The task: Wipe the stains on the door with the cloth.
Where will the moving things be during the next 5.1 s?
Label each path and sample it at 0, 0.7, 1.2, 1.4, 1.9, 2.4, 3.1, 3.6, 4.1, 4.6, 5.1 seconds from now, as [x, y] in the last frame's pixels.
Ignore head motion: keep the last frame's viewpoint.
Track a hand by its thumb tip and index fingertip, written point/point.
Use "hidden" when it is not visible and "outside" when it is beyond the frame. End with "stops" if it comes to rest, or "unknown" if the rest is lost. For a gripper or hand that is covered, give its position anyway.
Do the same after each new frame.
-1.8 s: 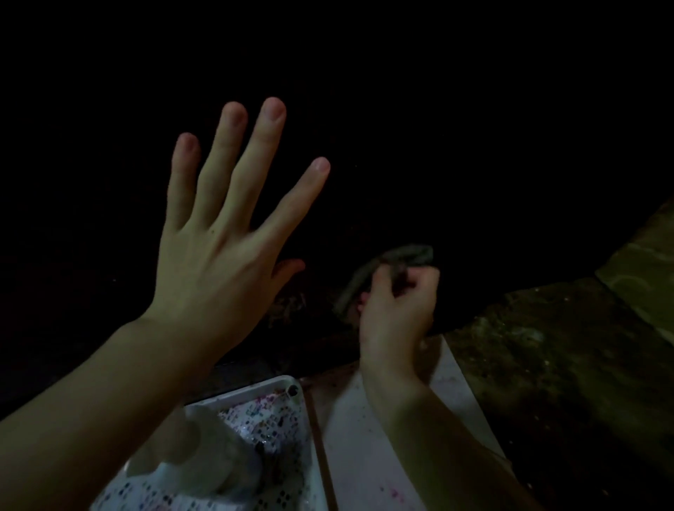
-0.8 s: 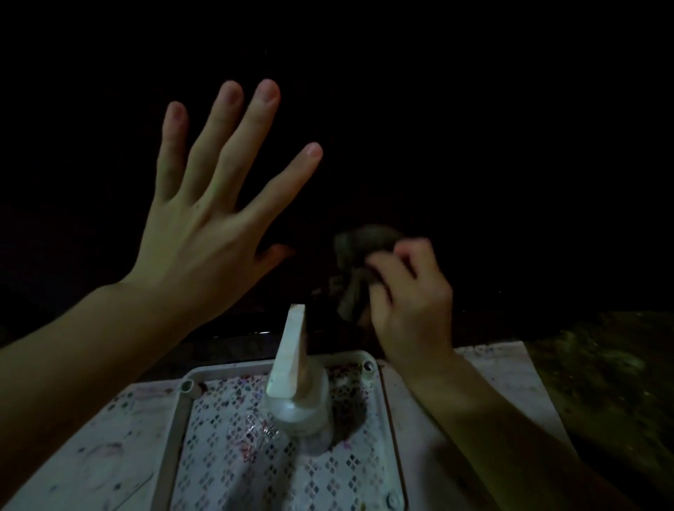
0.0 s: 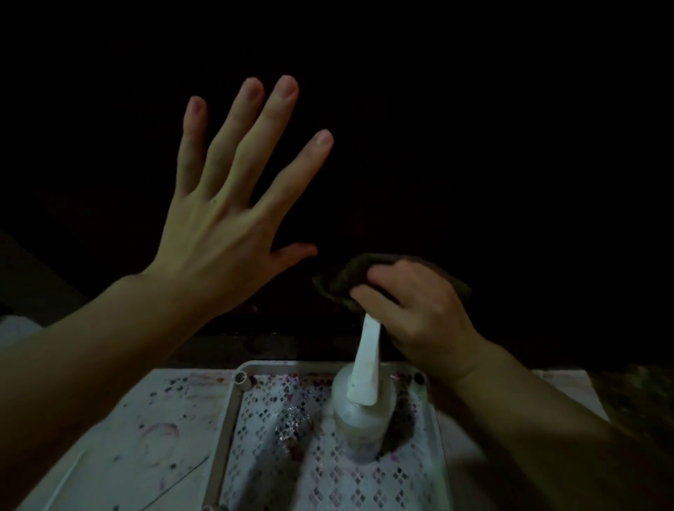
dark green cloth: [366, 274] [271, 24] outside [353, 59] [353, 65] [348, 97] [322, 256] [195, 270] [152, 321] [235, 326] [281, 327]
white spray bottle: [363, 400] [363, 400] [363, 400] [363, 400] [358, 409] [251, 440] [218, 445] stops
left hand: [312, 231]/[313, 120] [278, 226]/[236, 92] [256, 196]/[237, 184] [341, 260]/[300, 250] [374, 357]/[376, 296] [280, 389]/[289, 347] [173, 187]/[117, 33] [173, 180]/[61, 17] [147, 202]/[67, 52] [133, 223]/[70, 95] [179, 232]/[146, 117]
right hand: [362, 282]/[362, 274] [289, 60]/[284, 31] outside [376, 67]/[374, 45] [382, 76]/[372, 54] [374, 101]/[364, 84] [337, 271]/[324, 265] [219, 282]/[213, 276] [188, 331]/[188, 323] [252, 334]/[259, 327] [309, 333]/[311, 330]

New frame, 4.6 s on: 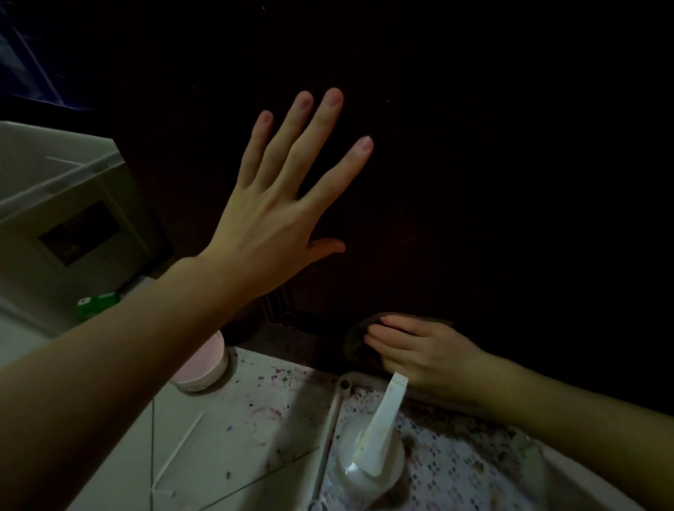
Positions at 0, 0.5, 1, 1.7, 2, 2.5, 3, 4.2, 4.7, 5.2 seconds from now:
dark green cloth: [366, 337] [408, 348] [383, 349] [479, 370] outside [555, 322] outside [532, 272] [479, 466] [437, 494]
left hand: [341, 235]/[355, 132] [371, 249]/[408, 158] [437, 269]/[536, 199] [536, 305]/outside [573, 326]/outside [556, 270]/[648, 225] [523, 221]/[554, 159] [471, 277]/[497, 223] [463, 417]/[444, 371] [395, 396]/[410, 395]
right hand: [386, 349]/[385, 343] [440, 362]/[433, 358] [430, 380]/[416, 358] [547, 404]/[514, 385] outside [600, 331]/[574, 313] outside [550, 284]/[536, 270] [484, 449]/[471, 424] [443, 508]/[442, 480]

